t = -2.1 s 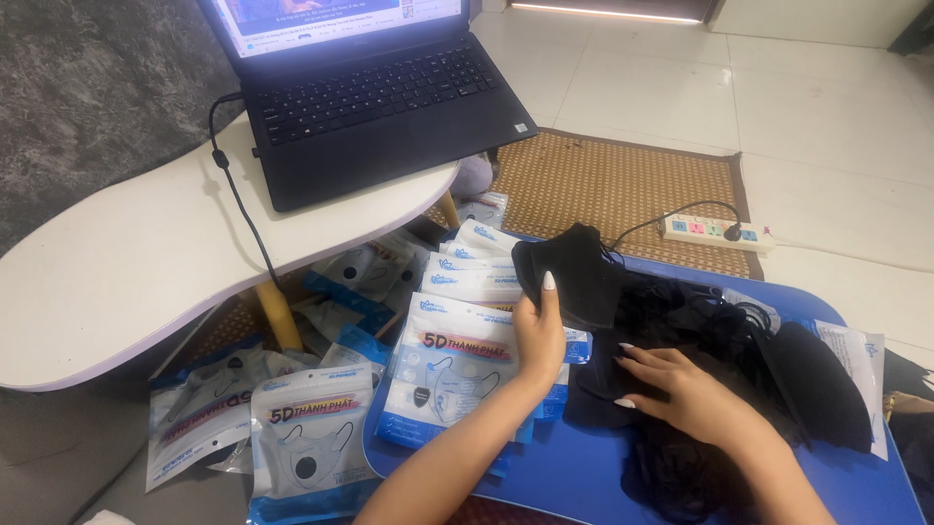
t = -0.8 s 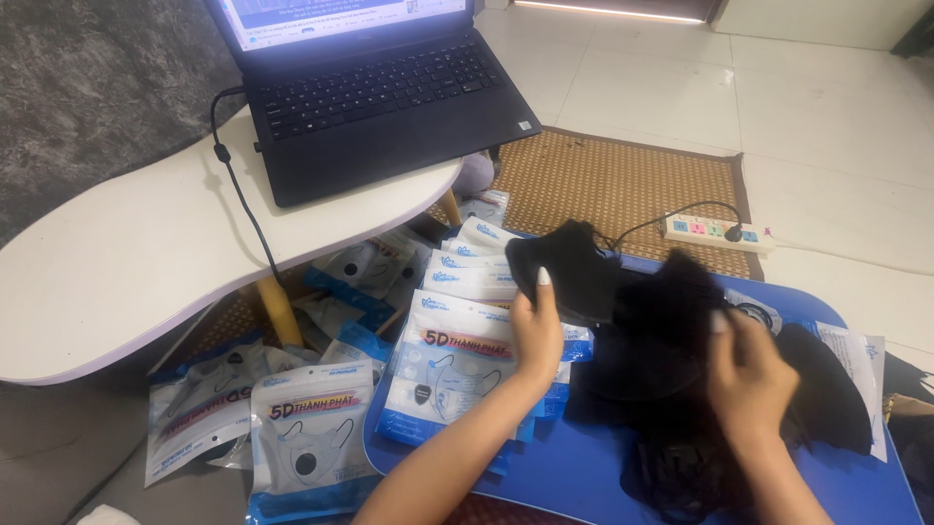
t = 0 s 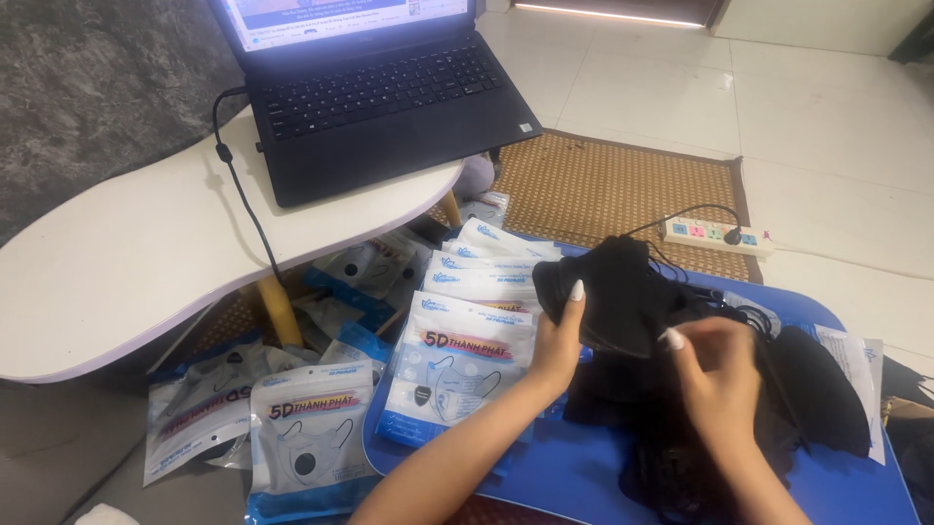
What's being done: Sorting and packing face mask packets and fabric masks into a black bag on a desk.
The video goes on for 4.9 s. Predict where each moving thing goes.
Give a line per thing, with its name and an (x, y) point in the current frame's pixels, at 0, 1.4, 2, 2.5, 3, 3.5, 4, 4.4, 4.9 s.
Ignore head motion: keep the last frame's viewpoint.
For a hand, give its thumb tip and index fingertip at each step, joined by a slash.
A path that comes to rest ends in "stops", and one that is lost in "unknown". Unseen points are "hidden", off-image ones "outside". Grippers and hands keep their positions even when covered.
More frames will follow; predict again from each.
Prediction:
stack of black face masks: (601, 296) (566, 283) (625, 325) (617, 316) (576, 287) (572, 289) (573, 290) (594, 298) (607, 309)
black face mask: (610, 388) (610, 388) (651, 345) (640, 321) hidden hidden hidden hidden hidden
black face mask: hidden hidden hidden hidden (603, 395) (603, 395) (633, 325) (729, 316) (639, 330)
left hand: (580, 288)/(595, 294) (552, 280)/(553, 280) (625, 321)/(625, 329) (613, 318)/(630, 311) (559, 287)/(563, 292) (553, 285)/(555, 280) (555, 284)/(557, 282) (572, 288)/(560, 276) (612, 312)/(614, 330)
right hand: (670, 340)/(684, 332) (613, 403)/(606, 363) (674, 345)/(675, 302) (632, 357)/(629, 322) (626, 375)/(629, 336) (607, 448)/(597, 365) (661, 349)/(666, 361) (769, 332)/(754, 335) (648, 350)/(642, 312)

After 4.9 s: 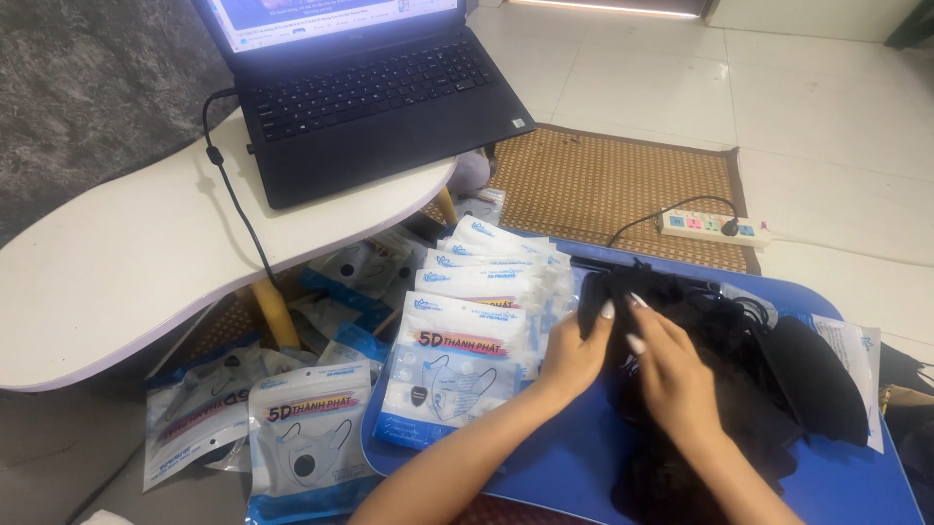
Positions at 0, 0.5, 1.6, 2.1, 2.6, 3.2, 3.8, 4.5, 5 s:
stack of black face masks: (604, 303) (593, 299) (627, 323) (636, 339) (590, 297) (594, 300) (596, 302) (605, 311) (607, 316)
black face mask: (636, 324) (826, 300) (647, 332) (648, 345) hidden hidden hidden hidden hidden
black face mask: (817, 379) (817, 379) (817, 379) (817, 379) (817, 379) (778, 352) (767, 356) (717, 311) (746, 275)
left hand: (609, 306)/(612, 324) (583, 293)/(583, 285) (610, 300)/(618, 299) (611, 315)/(619, 300) (561, 283)/(567, 292) (566, 286)/(573, 292) (567, 287)/(574, 296) (580, 294)/(584, 304) (588, 297)/(593, 307)
right hand: (646, 343)/(640, 306) (827, 321)/(846, 297) (628, 346)/(618, 368) (609, 375)/(599, 401) (689, 328)/(728, 302) (710, 335)/(742, 336) (802, 319)/(800, 348) (749, 323)/(759, 283) (735, 315)/(740, 325)

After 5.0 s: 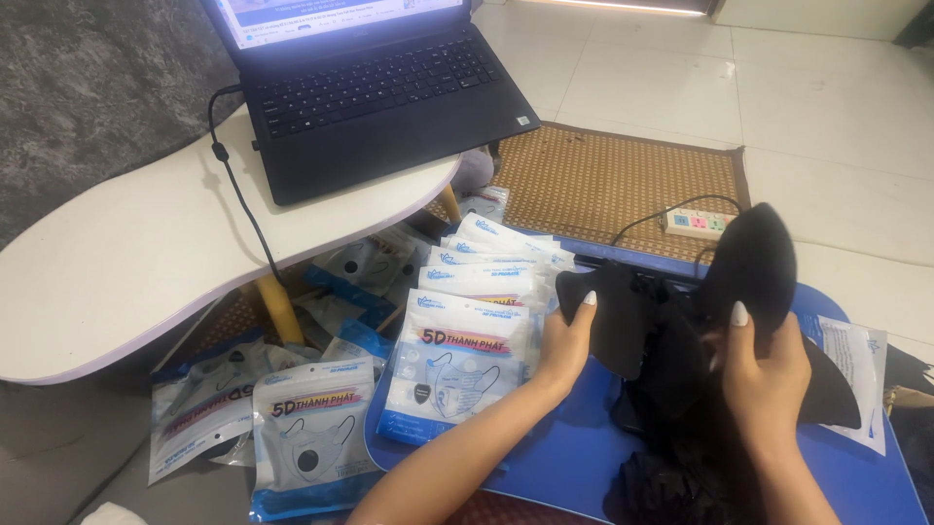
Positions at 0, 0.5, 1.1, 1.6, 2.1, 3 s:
black face mask: (750, 274) (642, 310) hidden hidden hidden hidden
black face mask: hidden hidden hidden (681, 374) (742, 329) (647, 325)
left hand: (590, 296)/(596, 306) (600, 295)/(612, 324) (597, 290)/(589, 303) (578, 286)/(572, 299) (576, 285)/(580, 310) (626, 314)/(635, 311)
right hand: (738, 315)/(744, 325) (634, 353)/(621, 325) (685, 338)/(675, 311) (669, 357)/(682, 329) (779, 307)/(786, 302) (626, 360)/(627, 315)

